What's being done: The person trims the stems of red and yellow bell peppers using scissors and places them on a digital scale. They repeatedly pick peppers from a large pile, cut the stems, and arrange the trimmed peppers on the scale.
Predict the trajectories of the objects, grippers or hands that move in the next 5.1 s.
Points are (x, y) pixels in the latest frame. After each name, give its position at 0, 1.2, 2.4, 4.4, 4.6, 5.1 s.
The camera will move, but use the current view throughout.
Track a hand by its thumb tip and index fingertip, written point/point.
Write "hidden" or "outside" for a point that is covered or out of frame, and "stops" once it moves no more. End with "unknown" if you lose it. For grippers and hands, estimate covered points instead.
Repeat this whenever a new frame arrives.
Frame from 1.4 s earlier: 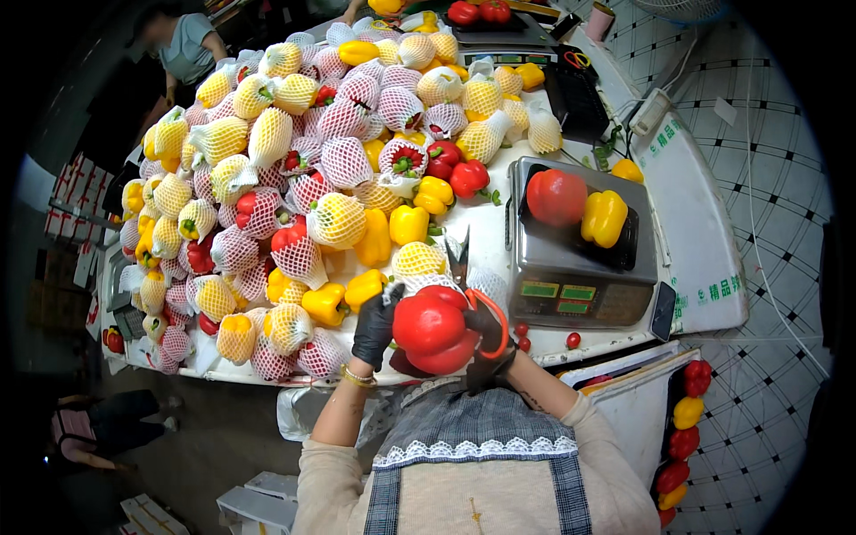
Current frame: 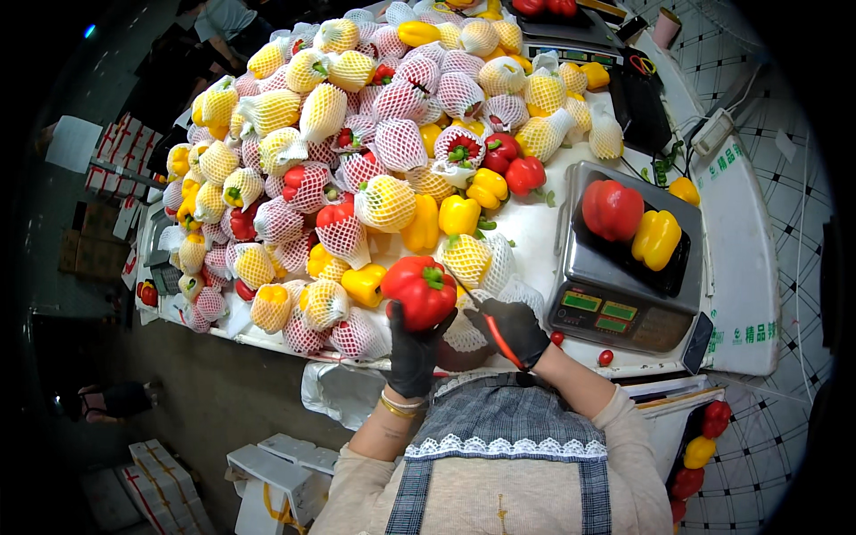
orange-handled scissors: (487, 318) (704, 272) (673, 278) (691, 263) (698, 279) (679, 256)
large red bell pepper: (419, 292) (675, 257) (658, 243) stops
red bell pepper: (611, 210) (616, 197) (581, 178) (576, 186) (576, 186) (588, 185)
yellow bell pepper: (655, 239) (655, 239) (639, 212) (625, 208) (625, 208) (637, 211)
left hand: (392, 306)/(413, 280) (614, 227)/(630, 172) (617, 227)/(645, 180) (513, 157)/(516, 147) (529, 160)/(535, 154) (553, 174)/(551, 157)
right hand: (474, 324)/(478, 311) (688, 292)/(700, 245) (661, 264)/(687, 248) (686, 247)/(679, 233) (698, 263)/(690, 250) (675, 239)/(676, 232)

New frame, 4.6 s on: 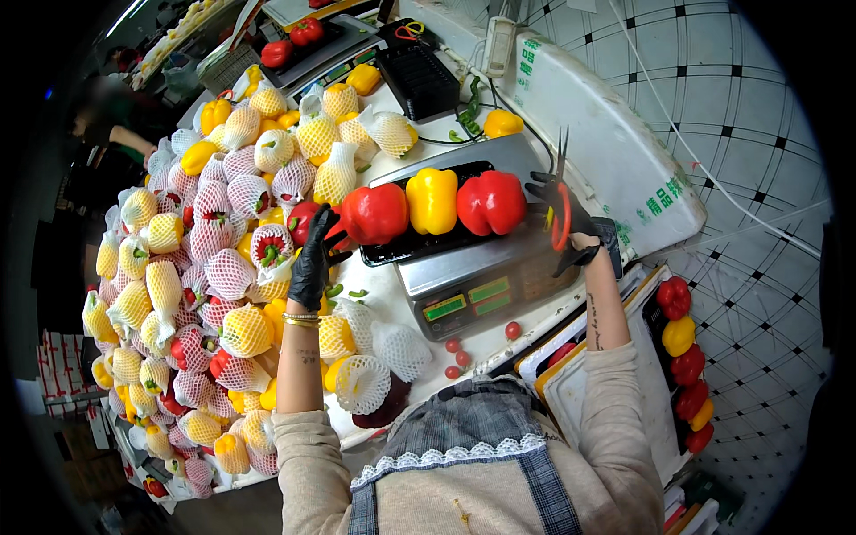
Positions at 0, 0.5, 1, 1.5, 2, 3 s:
orange-handled scissors: (560, 198) (517, 200) (656, 426) (652, 492) (633, 500) (642, 490)
large red bell pepper: (491, 202) (481, 201) (641, 404) (655, 461) (651, 491) (643, 479)
red bell pepper: (373, 214) (377, 209) (605, 348) (652, 404) (673, 439) (672, 439)
yellow bell pepper: (432, 199) (440, 196) (642, 375) (671, 432) (687, 458) (687, 458)
black plastic tray: (428, 227) (430, 224) (616, 379) (651, 435) (656, 457) (665, 456)
left hand: (319, 224)/(328, 208) (345, 220)/(343, 200) (602, 353)/(601, 323) (653, 409)/(662, 384) (655, 428)/(656, 416) (664, 454)/(699, 443)
right hand: (548, 185)/(536, 176) (495, 193)/(502, 178) (660, 400)/(662, 385) (662, 481)/(664, 478) (647, 498)/(644, 485) (647, 478)/(658, 487)

